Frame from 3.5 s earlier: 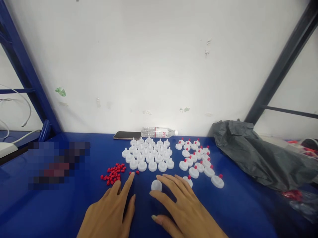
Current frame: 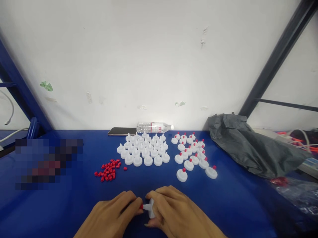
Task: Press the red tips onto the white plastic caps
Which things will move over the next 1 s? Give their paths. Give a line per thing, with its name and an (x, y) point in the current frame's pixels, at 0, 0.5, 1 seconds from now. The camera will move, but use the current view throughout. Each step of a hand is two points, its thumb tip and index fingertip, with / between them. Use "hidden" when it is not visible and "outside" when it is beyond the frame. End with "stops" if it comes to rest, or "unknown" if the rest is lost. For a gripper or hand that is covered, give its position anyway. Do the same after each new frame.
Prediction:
white plastic cap: (151, 208) (146, 213) (155, 187)
small red tip: (141, 206) (148, 193) (153, 182)
right hand: (142, 222)/(147, 209) (141, 230)/(144, 222) (155, 207)/(149, 193)

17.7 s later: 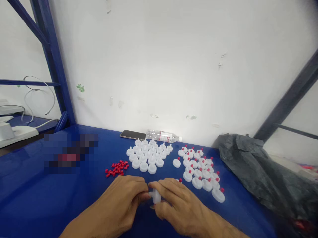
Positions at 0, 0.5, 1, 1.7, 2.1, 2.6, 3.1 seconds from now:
white plastic cap: (156, 196) (161, 174) (168, 167) hidden hidden (169, 167) (169, 167)
white plastic cap: (152, 169) (152, 169) (152, 169) (152, 168) (153, 174) (153, 181) (154, 188)
small red tip: hidden hidden hidden hidden hidden (109, 170) (136, 179)
left hand: (145, 192)/(139, 203) (136, 179)/(141, 171) (101, 170)/(104, 165) unknown

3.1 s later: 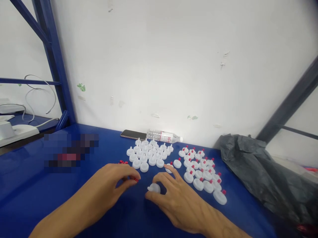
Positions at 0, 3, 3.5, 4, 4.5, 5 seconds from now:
white plastic cap: (155, 189) (161, 194) (153, 193) (157, 178) (164, 176) hidden
small red tip: (136, 180) hidden hidden (159, 172) hidden hidden
right hand: (160, 199)/(147, 196) (163, 199)/(165, 208) (149, 206)/(146, 204) (155, 188)/(151, 178) (160, 187)/(153, 182) (168, 172)/(162, 169)

